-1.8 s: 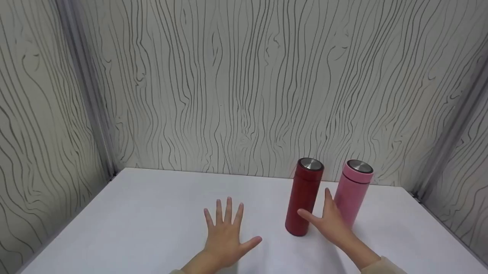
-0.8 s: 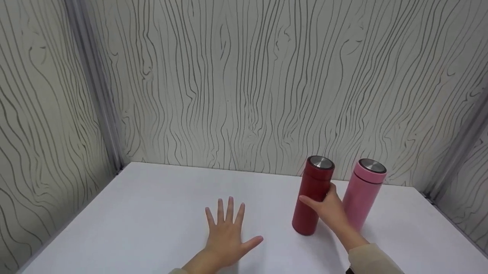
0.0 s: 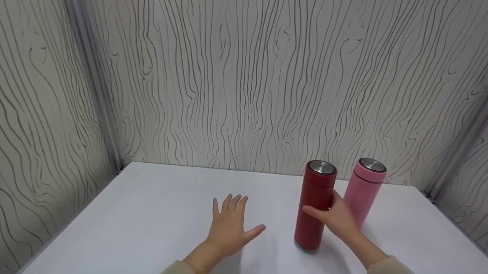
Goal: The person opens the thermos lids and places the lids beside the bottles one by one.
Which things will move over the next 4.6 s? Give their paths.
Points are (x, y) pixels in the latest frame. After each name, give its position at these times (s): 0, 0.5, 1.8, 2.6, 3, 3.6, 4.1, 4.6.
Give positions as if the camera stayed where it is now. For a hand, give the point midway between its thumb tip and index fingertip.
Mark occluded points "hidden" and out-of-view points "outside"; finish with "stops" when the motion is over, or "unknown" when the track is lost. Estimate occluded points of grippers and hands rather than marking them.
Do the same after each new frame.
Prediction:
red thermos bottle: (314, 214) (314, 232) (302, 242) (299, 243) stops
red thermos lid: (321, 172) (317, 185) (305, 188) (302, 189) (300, 189) (302, 191) (301, 192) (305, 191)
left hand: (262, 217) (286, 198) (315, 192) (312, 188) (314, 189) (314, 191) (312, 193) (321, 194)
right hand: (317, 202) (315, 220) (303, 226) (301, 227) (299, 229) stops

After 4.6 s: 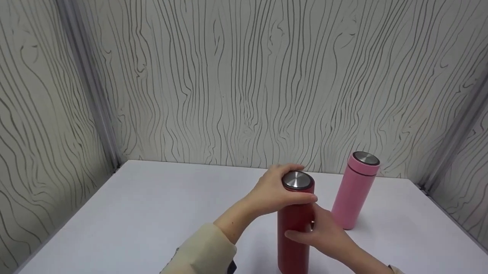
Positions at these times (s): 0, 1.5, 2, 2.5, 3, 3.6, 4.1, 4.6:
left hand: (314, 187) (307, 190) (305, 190) (305, 196) (303, 194) stops

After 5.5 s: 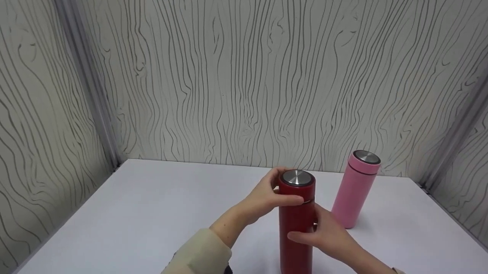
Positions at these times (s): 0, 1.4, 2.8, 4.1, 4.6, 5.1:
red thermos bottle: (297, 239) (297, 239) (308, 223) (277, 189) stops
red thermos lid: (297, 184) (297, 168) (244, 209) (248, 249) stops
left hand: (304, 192) (304, 173) (255, 216) (256, 258) stops
right hand: (298, 224) (297, 224) (309, 212) (283, 182) stops

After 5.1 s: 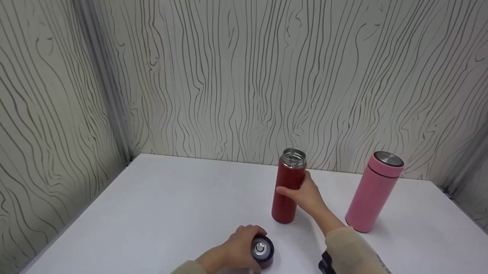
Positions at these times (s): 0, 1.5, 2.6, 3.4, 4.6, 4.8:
pink thermos bottle: (372, 198) (372, 198) (372, 199) (367, 206) (330, 235) (323, 243)
pink thermos lid: (387, 164) (387, 164) (385, 164) (378, 165) (332, 183) (322, 189)
left hand: (270, 259) (283, 228) (275, 225) (276, 222) (313, 190) (322, 192)
right hand: (294, 185) (380, 202) (379, 191) (372, 196) (330, 220) (323, 226)

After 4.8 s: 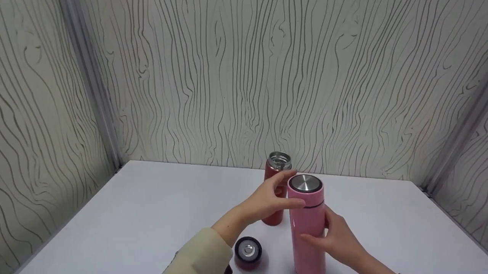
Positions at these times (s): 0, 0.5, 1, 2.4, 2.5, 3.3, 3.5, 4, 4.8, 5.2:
pink thermos bottle: (308, 241) (302, 242) (302, 239) (296, 242) (296, 243) (297, 242) (296, 240) (301, 236) (301, 236) (302, 232)
right hand: (308, 225) (303, 228) (302, 225) (297, 230) (298, 231) (298, 228) (297, 227) (301, 222) (302, 221) (304, 219)

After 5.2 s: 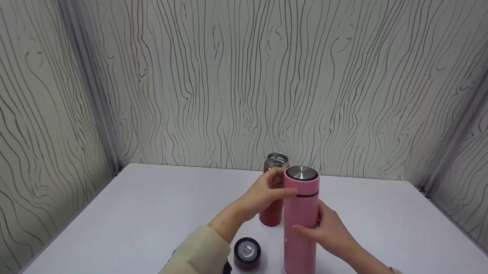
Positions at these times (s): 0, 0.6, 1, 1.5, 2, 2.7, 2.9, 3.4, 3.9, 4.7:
pink thermos bottle: (300, 232) (299, 232) (298, 233) (299, 231) (297, 233) (308, 228) (319, 225) (339, 216) (344, 214) (345, 214)
pink thermos lid: (301, 180) (297, 180) (297, 180) (300, 179) (296, 180) (279, 165) (272, 168) (289, 201) (304, 230) (303, 250)
left hand: (300, 187) (300, 187) (301, 188) (301, 187) (306, 186) (286, 173) (281, 175) (299, 204) (312, 238) (313, 254)
right hand: (302, 219) (299, 219) (299, 220) (301, 219) (299, 221) (308, 218) (320, 216) (341, 207) (346, 205) (347, 206)

